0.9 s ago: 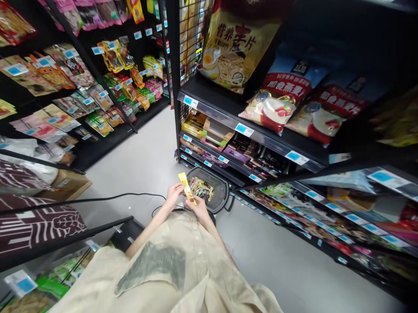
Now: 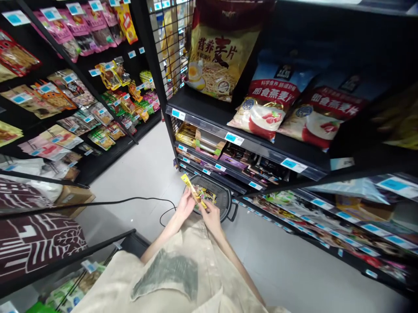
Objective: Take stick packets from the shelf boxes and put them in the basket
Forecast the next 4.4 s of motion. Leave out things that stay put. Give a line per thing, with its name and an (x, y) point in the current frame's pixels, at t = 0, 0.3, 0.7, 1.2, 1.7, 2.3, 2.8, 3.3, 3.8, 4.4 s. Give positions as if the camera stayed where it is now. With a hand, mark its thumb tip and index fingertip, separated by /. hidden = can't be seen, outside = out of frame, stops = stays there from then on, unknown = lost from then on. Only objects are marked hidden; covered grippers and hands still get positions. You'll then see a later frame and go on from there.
yellow stick packet: (194, 192) (202, 187) (183, 146) (188, 140) hidden hidden hidden hidden hidden hidden
left hand: (192, 190)/(191, 189) (204, 191)/(202, 191) (187, 147)/(183, 150) (190, 134)/(190, 135) (194, 135)/(192, 135) (193, 145)/(196, 143) (192, 141)/(191, 141) (188, 148)/(189, 144) (181, 205)/(181, 207) (202, 205)/(201, 206)

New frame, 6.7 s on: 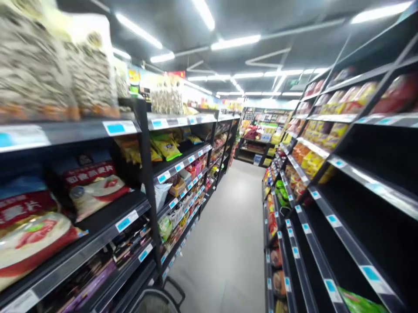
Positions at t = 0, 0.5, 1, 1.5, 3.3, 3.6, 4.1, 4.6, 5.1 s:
black and pink stick packet: hidden hidden outside (164, 305) hidden (83, 280) hidden hidden hidden

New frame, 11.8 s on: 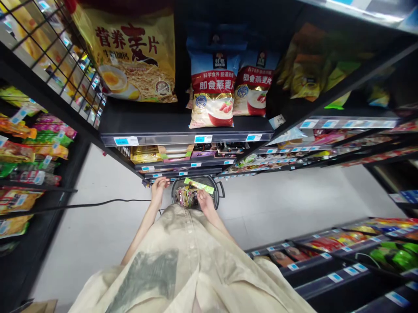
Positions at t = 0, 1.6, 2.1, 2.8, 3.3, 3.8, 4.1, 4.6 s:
brown cardboard display box: (176, 151) (176, 151) (179, 150) (179, 149) (178, 149) (210, 147) (235, 145) (241, 144)
right hand: (202, 187)/(204, 189) (179, 154)/(179, 154) (178, 150)/(178, 149) (174, 153)/(178, 149) (181, 147)/(186, 147) (212, 145)/(216, 147) (237, 144)/(239, 146) (240, 145)/(243, 147)

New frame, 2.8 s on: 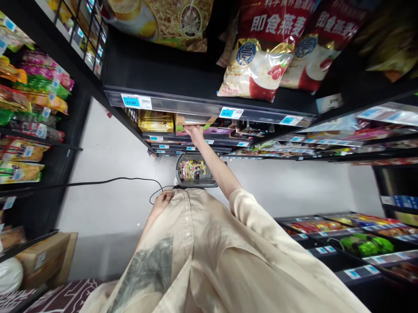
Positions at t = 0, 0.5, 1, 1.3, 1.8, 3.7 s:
brown cardboard display box: (195, 122) (195, 121) (234, 124) (263, 127) (268, 125) (273, 123)
left hand: (171, 194)/(173, 194) (172, 191)/(173, 191) (174, 191)/(174, 190) (175, 191)/(176, 190) (176, 194)/(176, 193) (185, 139)/(183, 130)
right hand: (187, 125)/(192, 121) (197, 119)/(203, 120) (235, 122)/(239, 125) (263, 125)/(265, 127) (265, 127)/(268, 129) unknown

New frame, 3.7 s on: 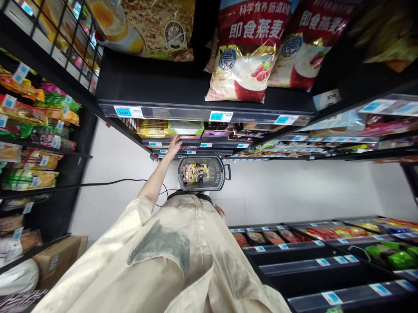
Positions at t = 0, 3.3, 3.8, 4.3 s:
black and pink stick packet: hidden (225, 182) (233, 213) (215, 194)
left hand: (182, 143)/(180, 135) (221, 184)/(219, 181) (225, 218)/(226, 214) (213, 204)/(211, 196)

